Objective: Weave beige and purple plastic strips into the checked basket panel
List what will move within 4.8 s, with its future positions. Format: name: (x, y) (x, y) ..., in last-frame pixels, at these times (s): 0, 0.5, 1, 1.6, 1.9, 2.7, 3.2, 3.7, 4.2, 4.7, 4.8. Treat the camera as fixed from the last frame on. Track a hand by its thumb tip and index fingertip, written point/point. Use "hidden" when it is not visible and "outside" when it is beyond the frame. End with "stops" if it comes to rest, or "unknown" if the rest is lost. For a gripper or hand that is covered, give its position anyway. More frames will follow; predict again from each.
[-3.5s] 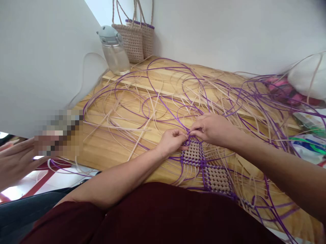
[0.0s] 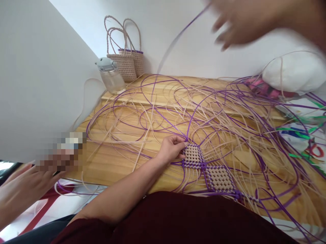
long purple plastic strip: hidden (167, 139) (166, 137) (159, 129) (163, 135) (162, 136) (157, 135) (159, 135) stops

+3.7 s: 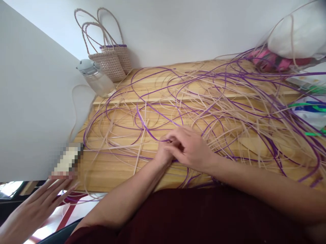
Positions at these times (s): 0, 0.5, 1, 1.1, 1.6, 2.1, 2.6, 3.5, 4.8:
long purple plastic strip: (152, 136) (154, 133) (155, 132) (156, 132) (154, 137) (156, 128) (159, 129) (155, 134) (158, 130)
right hand: (168, 145)/(169, 141) (185, 141)/(188, 143) (190, 151)/(191, 154) (191, 151)/(193, 155) (189, 145)/(191, 150) (188, 148)/(190, 152) (189, 146)/(190, 152) (188, 153)/(190, 157) (178, 113)/(182, 120)

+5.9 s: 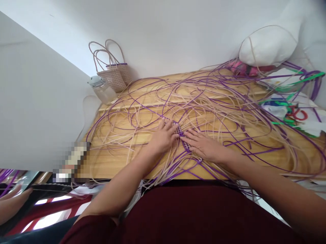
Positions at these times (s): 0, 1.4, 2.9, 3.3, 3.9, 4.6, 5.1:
beige and purple woven panel with loose strip ends: (181, 135) (169, 128) (170, 115) (166, 117) (183, 123) (165, 130) (178, 132)
left hand: (173, 131)/(173, 122) (146, 116)/(147, 119) (193, 116)/(193, 113) (187, 113)/(186, 111) (168, 128)/(165, 127) (154, 127)/(153, 124) (158, 146)/(155, 140)
right hand: (189, 148)/(181, 138) (196, 153)/(193, 150) unknown

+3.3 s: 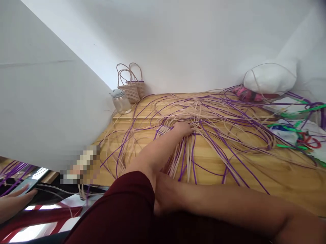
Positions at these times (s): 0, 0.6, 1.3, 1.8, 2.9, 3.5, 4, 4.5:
beige and purple woven panel with loose strip ends: (174, 130) (192, 137) (174, 142) (186, 146) (183, 154) (178, 159) (175, 159) (178, 163)
left hand: (195, 128)/(194, 126) (177, 141)/(173, 140) (164, 139)/(162, 136) (167, 158)/(163, 152) (172, 128)/(174, 130) (149, 124)/(147, 126) (162, 128)/(161, 129) (190, 147)/(192, 142)

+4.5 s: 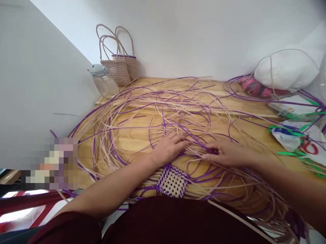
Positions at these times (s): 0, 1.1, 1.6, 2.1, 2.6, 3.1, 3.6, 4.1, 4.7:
beige and purple woven panel with loose strip ends: (171, 166) (167, 160) (169, 162) (172, 148) (169, 143) (171, 159) (170, 165) (166, 162) (170, 141)
left hand: (186, 148)/(189, 142) (175, 136)/(178, 128) (179, 140)/(180, 128) (178, 130)/(179, 121) (174, 122)/(176, 118) (166, 169)/(168, 162) (181, 206)/(184, 203) (184, 214)/(190, 199) (174, 154)/(178, 150)

